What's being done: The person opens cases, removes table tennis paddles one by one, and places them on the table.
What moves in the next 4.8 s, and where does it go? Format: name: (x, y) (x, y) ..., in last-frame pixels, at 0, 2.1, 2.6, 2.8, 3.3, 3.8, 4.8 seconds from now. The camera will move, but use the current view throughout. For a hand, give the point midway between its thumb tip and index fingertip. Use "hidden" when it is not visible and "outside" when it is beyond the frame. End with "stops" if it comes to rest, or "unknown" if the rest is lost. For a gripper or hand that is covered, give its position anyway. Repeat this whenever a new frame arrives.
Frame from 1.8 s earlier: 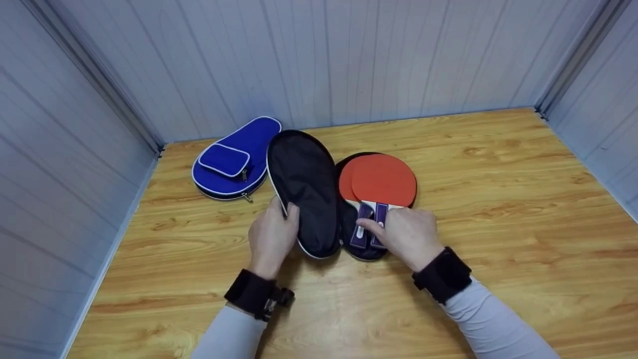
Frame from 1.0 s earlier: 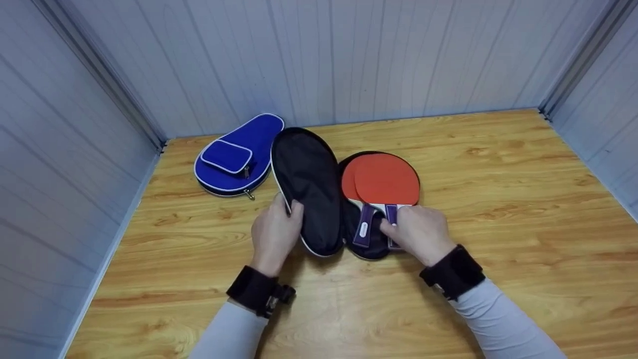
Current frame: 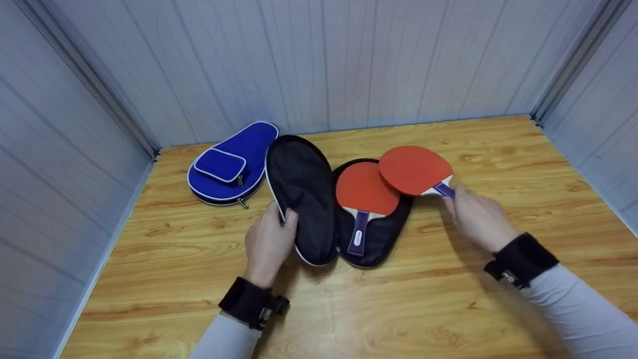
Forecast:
red table tennis paddle: (421, 176) hidden (514, 145) stops

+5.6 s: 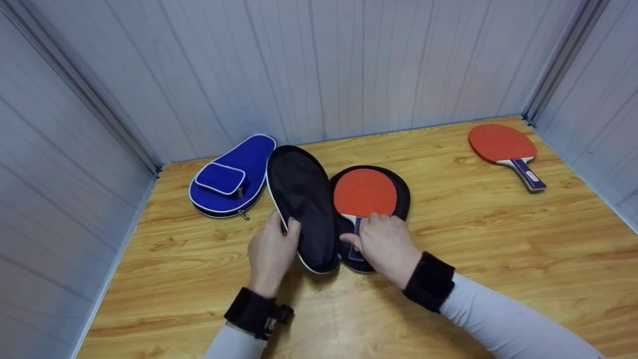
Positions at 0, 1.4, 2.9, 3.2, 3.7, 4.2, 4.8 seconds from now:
right hand: (354, 234) (354, 235) (366, 239) (370, 238) (380, 231) (394, 218) unknown

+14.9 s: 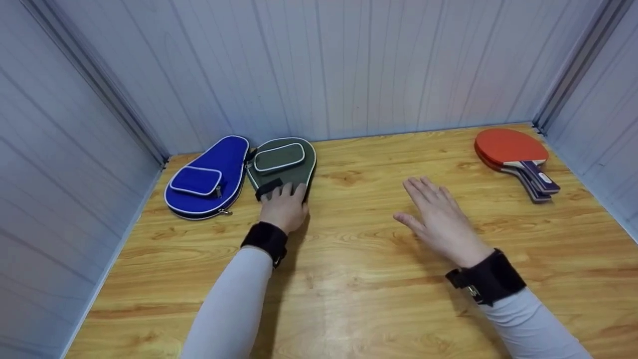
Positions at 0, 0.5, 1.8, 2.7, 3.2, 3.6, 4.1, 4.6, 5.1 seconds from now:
blue paddle case: (205, 181) (205, 181) (208, 177) (211, 189) (210, 197) (207, 203) (200, 200) (215, 189) (278, 188)
left hand: (302, 191) (281, 174) (216, 180) (218, 188) (220, 191) (218, 190) (210, 186) (227, 172) (284, 176)
right hand: (397, 196) (397, 197) (345, 247) (339, 255) (339, 257) (345, 249) (377, 219) (416, 210) (427, 208)

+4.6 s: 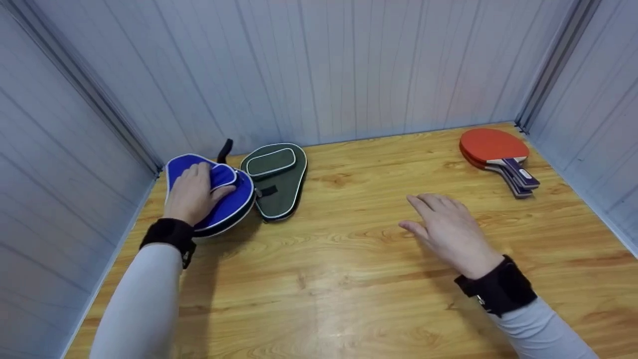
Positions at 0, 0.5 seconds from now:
blue paddle case: (207, 194) (268, 191)
left hand: (219, 179) (274, 180)

